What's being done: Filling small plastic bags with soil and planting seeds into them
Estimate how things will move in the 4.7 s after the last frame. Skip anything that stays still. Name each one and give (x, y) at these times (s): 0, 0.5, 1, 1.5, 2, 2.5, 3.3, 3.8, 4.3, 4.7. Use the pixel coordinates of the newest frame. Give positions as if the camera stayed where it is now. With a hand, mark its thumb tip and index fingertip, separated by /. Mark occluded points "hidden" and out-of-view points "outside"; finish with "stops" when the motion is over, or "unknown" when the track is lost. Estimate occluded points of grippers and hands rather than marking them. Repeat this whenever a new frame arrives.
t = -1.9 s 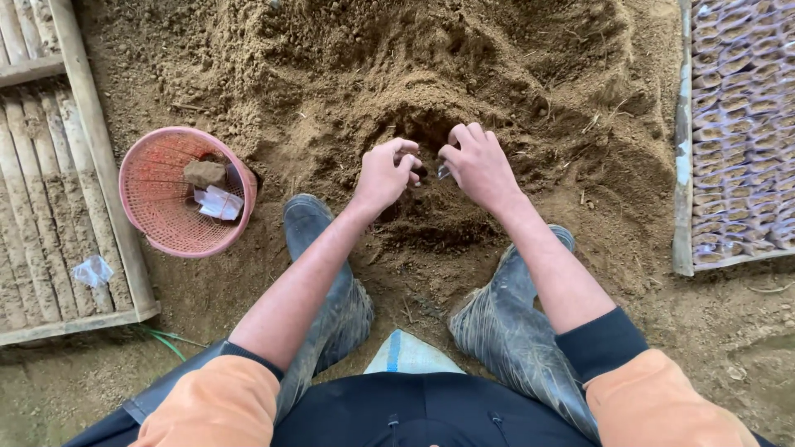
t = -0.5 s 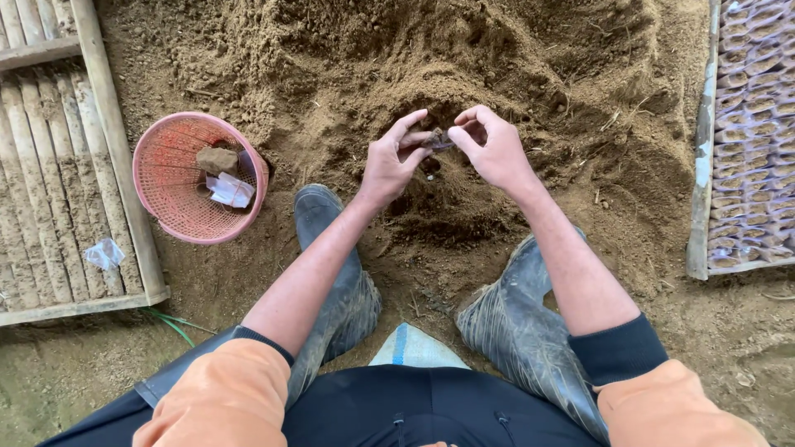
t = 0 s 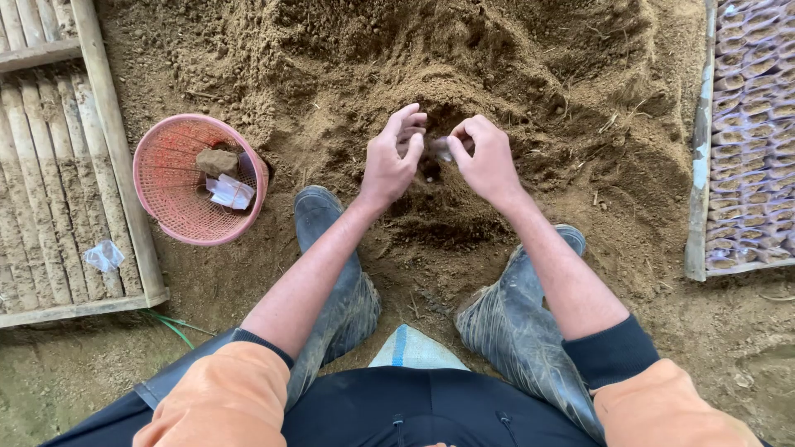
small clear plastic bag: (440, 148) (435, 148) (425, 157) (428, 151) (435, 147) (439, 146) (433, 165) (435, 170) stops
left hand: (417, 135)/(417, 104) (446, 157)/(427, 123) (418, 146)/(423, 140) (427, 142)/(440, 127) (429, 121)/(431, 84) (428, 126)/(420, 98) (411, 157)/(438, 142) (410, 166)/(431, 164) (406, 167)/(429, 165) (422, 171)/(431, 161)
right hand: (452, 137)/(453, 141) (448, 135)/(451, 145) (435, 146)/(437, 160) (441, 139)/(419, 139) (448, 139)/(441, 141) (456, 140)/(449, 142) (447, 146)/(439, 139) (442, 166)/(438, 159) (442, 167)/(446, 170) (440, 179)/(436, 176)

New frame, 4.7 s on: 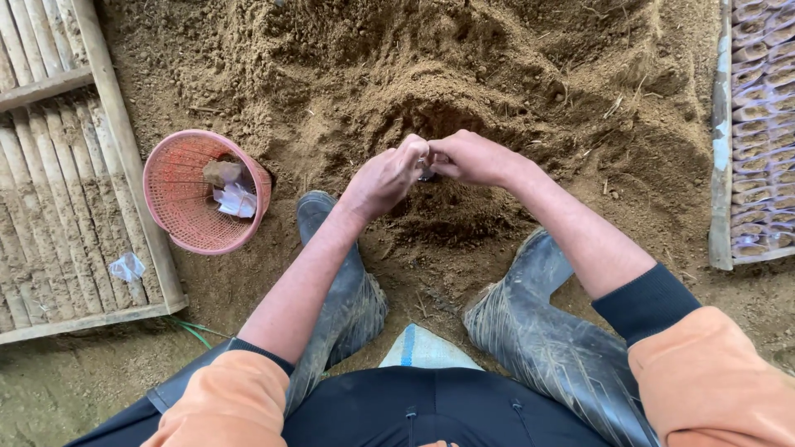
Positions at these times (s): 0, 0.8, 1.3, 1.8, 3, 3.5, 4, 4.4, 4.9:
small clear plastic bag: (425, 168) (427, 161) (418, 151) (420, 157) stops
left hand: (415, 167)/(423, 157) (422, 157)/(426, 128) (411, 137)/(402, 114) (417, 148)/(411, 121) (427, 176)/(433, 166) (432, 176)/(428, 168) (422, 182)/(429, 171) (426, 178)/(423, 173) (423, 175)/(423, 173)
right hand: (435, 174)/(431, 171) (439, 164)/(436, 147) (424, 151)/(419, 154) (425, 153)/(420, 156) (432, 163)/(416, 132) (446, 156)/(422, 126) (447, 168)/(444, 148) (440, 196)/(402, 145) (440, 179)/(433, 153)

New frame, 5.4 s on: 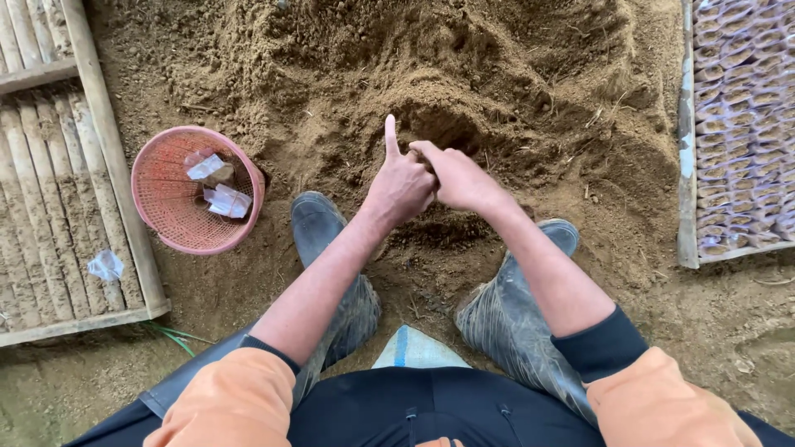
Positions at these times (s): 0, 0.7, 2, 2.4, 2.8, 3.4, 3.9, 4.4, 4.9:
small clear plastic bag: (424, 163) (421, 159) (423, 160) (422, 162) (420, 156) (442, 126) (431, 128) (417, 136) (411, 136)
left hand: (430, 179)/(426, 178) (423, 180)/(424, 180) (421, 179)/(423, 184) (421, 180)/(420, 174) (407, 151)/(416, 148) (412, 112)/(453, 125) (395, 106)/(441, 115) (386, 112)/(425, 119) (386, 112)/(426, 123)
right hand: (438, 198)/(408, 151) (442, 177)/(439, 152) (444, 171)/(439, 145) (445, 197)/(411, 144) (435, 163)/(422, 140) (447, 142)/(444, 120) (451, 134)/(425, 124) (447, 130)/(422, 118) (431, 146)/(414, 132)

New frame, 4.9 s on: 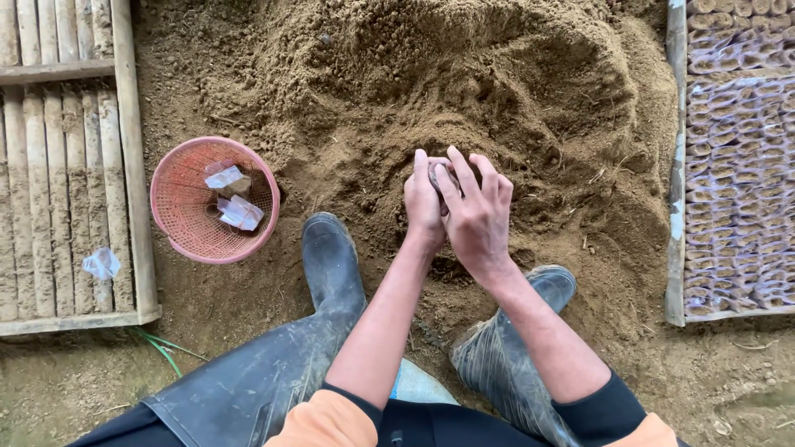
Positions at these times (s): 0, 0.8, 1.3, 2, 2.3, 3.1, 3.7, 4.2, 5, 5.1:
small clear plastic bag: (437, 175) (408, 176) (408, 175) (427, 175) (428, 176) (422, 179) (416, 179) (430, 178) stops
left hand: (417, 151)/(452, 165) (384, 152)/(418, 161) (387, 154)/(417, 159) (408, 158)/(436, 165) (415, 156)/(442, 161) (404, 157)/(430, 165) (401, 159)/(420, 166) (419, 161)/(442, 162) (412, 157)/(438, 163) (418, 159)/(444, 164)
right hand: (454, 186)/(441, 172) (480, 179)/(464, 155) (461, 186)/(464, 169) (458, 183)/(451, 142) (446, 195)/(429, 164) (466, 182)/(460, 157) (480, 175)/(473, 169) (451, 190)/(446, 150) (441, 197)/(431, 166) (440, 198)/(430, 170)

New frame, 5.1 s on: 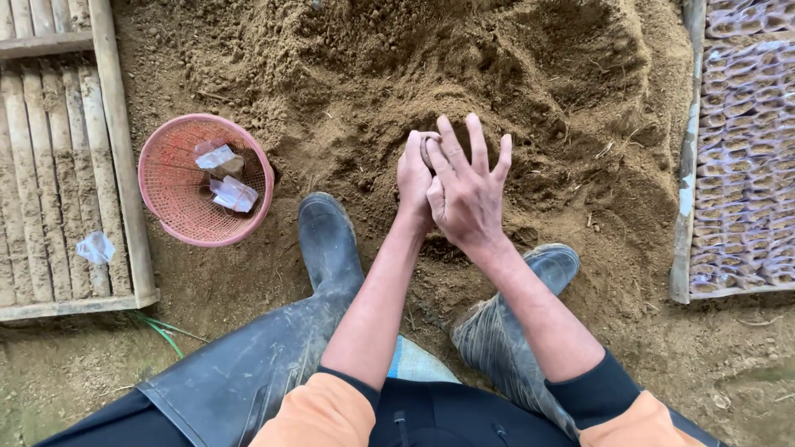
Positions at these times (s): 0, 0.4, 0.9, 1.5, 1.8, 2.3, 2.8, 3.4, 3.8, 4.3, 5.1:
small clear plastic bag: (427, 153) (430, 158) (414, 156) (403, 154) (413, 159) (422, 157) (429, 156) (427, 157) (429, 157) (409, 149) (403, 155)
left hand: (417, 135)/(444, 140) (419, 137)/(445, 144) (403, 136)/(426, 142) (396, 135)/(409, 143) (406, 142)/(420, 147) (412, 137)/(439, 139) (417, 139)/(439, 143) (413, 137)/(436, 142) (416, 138)/(441, 146) (391, 125)/(417, 135) (390, 134)/(406, 141)
right hand: (440, 177)/(430, 147) (441, 182)/(432, 152) (471, 158)/(462, 125) (469, 164)/(474, 148) (495, 141)/(479, 132) (432, 176)/(426, 144) (448, 165)/(441, 134) (429, 175)/(426, 148) (427, 175)/(423, 151) (481, 146)/(479, 125) (488, 152)/(472, 140)

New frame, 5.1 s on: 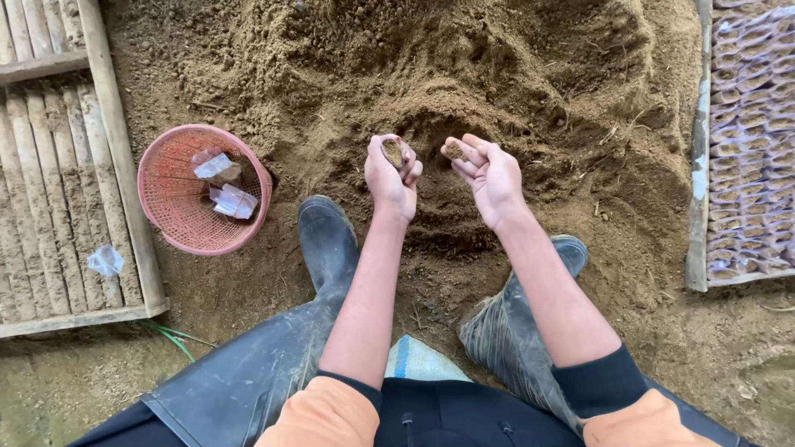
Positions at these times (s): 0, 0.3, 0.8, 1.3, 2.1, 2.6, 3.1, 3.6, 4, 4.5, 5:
small clear plastic bag: (394, 154) (415, 155) (418, 154) (418, 157) (422, 153) (422, 152) (422, 152) (376, 145) (370, 145) (393, 152) (418, 150)
left hand: (380, 133)/(396, 139) (398, 138)/(419, 142) (407, 137)/(432, 138) (408, 141)/(434, 145) (404, 135)/(433, 139) (407, 136)/(437, 142) (401, 135)/(437, 142) (352, 125)/(379, 128) (347, 126)/(374, 128) (371, 132)/(396, 137) (402, 135)/(430, 135)
right hand: (480, 146)/(465, 134) (439, 164)/(436, 122) (415, 175)/(418, 149) (415, 177)/(421, 148) (416, 173)/(419, 146) (418, 177)/(424, 146) (419, 173)/(422, 142) (444, 166)/(443, 149) (441, 172)/(432, 155) (490, 135)/(471, 129) (426, 170)/(426, 128)

